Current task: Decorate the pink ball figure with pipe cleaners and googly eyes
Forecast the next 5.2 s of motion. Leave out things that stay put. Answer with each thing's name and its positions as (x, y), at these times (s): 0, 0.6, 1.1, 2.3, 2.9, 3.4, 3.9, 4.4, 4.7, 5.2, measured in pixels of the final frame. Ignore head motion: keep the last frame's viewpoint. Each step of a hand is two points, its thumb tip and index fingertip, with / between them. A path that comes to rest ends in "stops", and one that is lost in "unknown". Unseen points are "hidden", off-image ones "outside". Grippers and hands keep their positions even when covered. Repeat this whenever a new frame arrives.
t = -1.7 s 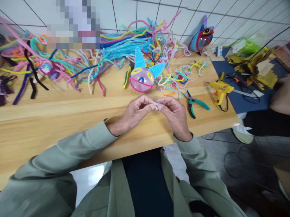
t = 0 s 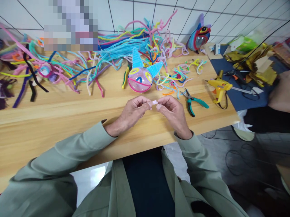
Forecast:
small pale pink pipe cleaner piece: (155, 103) (157, 106) (154, 106) (152, 103) (154, 104) (143, 108) stops
pink ball figure with blue ears: (140, 80) (140, 80) (140, 80) (140, 80) (140, 80) (140, 80) (140, 80) (144, 82) (150, 84) (151, 85)
yellow hot glue gun: (220, 86) (220, 86) (220, 86) (220, 86) (220, 86) (220, 86) (220, 85) (219, 78) (192, 86) (181, 95)
left hand: (156, 104)/(149, 108) (157, 106)/(150, 111) (156, 107)/(152, 110) (156, 105)/(151, 106) (152, 105)/(149, 108) (140, 106)/(140, 109) (125, 81)/(125, 80) (145, 89)/(138, 75) (155, 96)/(149, 73) (157, 96)/(152, 74)
right hand: (154, 105)/(157, 104) (154, 106)/(156, 105) (155, 104)/(156, 107) (152, 104)/(153, 102) (161, 104)/(160, 103) (214, 88)/(217, 93) (213, 90)/(217, 94) (201, 89)/(201, 85) (182, 95)/(180, 92) (176, 101)/(176, 100)

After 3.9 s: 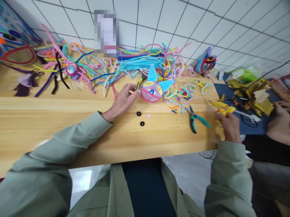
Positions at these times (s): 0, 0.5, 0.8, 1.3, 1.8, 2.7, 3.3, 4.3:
pink ball figure with blue ears: (152, 92) (156, 94) (160, 97) stops
yellow hot glue gun: (222, 108) (222, 104) (198, 106) (186, 111) (184, 110) (184, 110) (184, 110) (186, 109)
left hand: (139, 91)/(138, 89) (155, 100)/(150, 87) (162, 108)/(160, 87) (164, 108)/(163, 88) stops
right hand: (215, 111)/(219, 116) (206, 110)/(206, 107) (188, 112)/(186, 109) (182, 117)/(182, 115) stops

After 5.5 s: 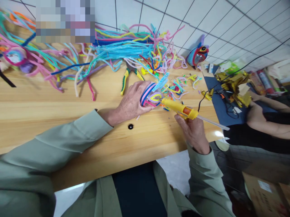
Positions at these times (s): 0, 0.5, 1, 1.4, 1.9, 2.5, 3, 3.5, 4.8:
small pale pink pipe cleaner piece: (138, 118) (138, 118) (138, 118) (138, 118) (137, 117) (159, 110) (152, 101) stops
pink ball figure with blue ears: (150, 95) (149, 96) (148, 97) (144, 92) (146, 92) (147, 94) (148, 98) stops
yellow hot glue gun: (179, 108) (219, 102) (212, 104) (206, 106) stops
left hand: (154, 107)/(153, 83) (154, 109)/(149, 83) (151, 111)/(146, 85) (149, 104)/(141, 79) (151, 106)/(145, 80) (153, 108)/(146, 81) (154, 112)/(151, 86) (154, 113)/(152, 88) (151, 106)/(153, 88)
right hand: (174, 116)/(175, 112) (209, 106)/(209, 105) unknown

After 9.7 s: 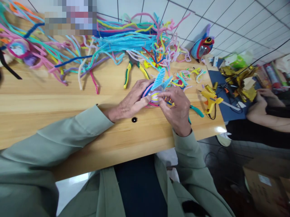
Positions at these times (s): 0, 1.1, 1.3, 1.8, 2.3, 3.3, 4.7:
small pale pink pipe cleaner piece: (155, 95) (156, 95) (156, 95) (156, 95) (156, 95) (154, 94) (118, 102)
pink ball figure with blue ears: (152, 95) (152, 95) (152, 95) (152, 94) (151, 95) (153, 95) (127, 99)
left hand: (152, 99)/(158, 82) (155, 100)/(156, 83) (155, 100)/(157, 83) (155, 100)/(157, 84) (155, 100)/(157, 84) (155, 109)/(150, 81) (132, 117)/(119, 87)
right hand: (160, 97)/(157, 97) (160, 97)/(158, 96) (160, 96)/(159, 96) (161, 97)/(158, 97) (161, 97)/(156, 97) (179, 90)/(175, 87) (153, 103)/(155, 104)

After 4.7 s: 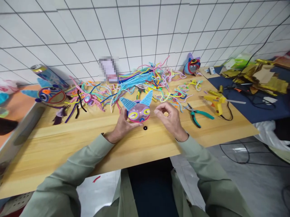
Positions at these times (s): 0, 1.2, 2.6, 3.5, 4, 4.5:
small pale pink pipe cleaner piece: (133, 115) (134, 115) (135, 114) (127, 113) (133, 104) (140, 108)
pink ball figure with blue ears: (138, 113) (140, 114) (142, 116) (133, 112) (139, 104) (145, 107)
left hand: (143, 125)/(133, 106) (144, 126)/(134, 107) (144, 127)/(139, 112) (139, 122)/(127, 105) (144, 114)/(133, 99) (148, 118)/(138, 104)
right hand: (154, 110)/(156, 112) (156, 113)/(152, 115) (154, 113)/(152, 116) (156, 110)/(155, 111) (155, 109)/(153, 106) (154, 109)/(154, 108)

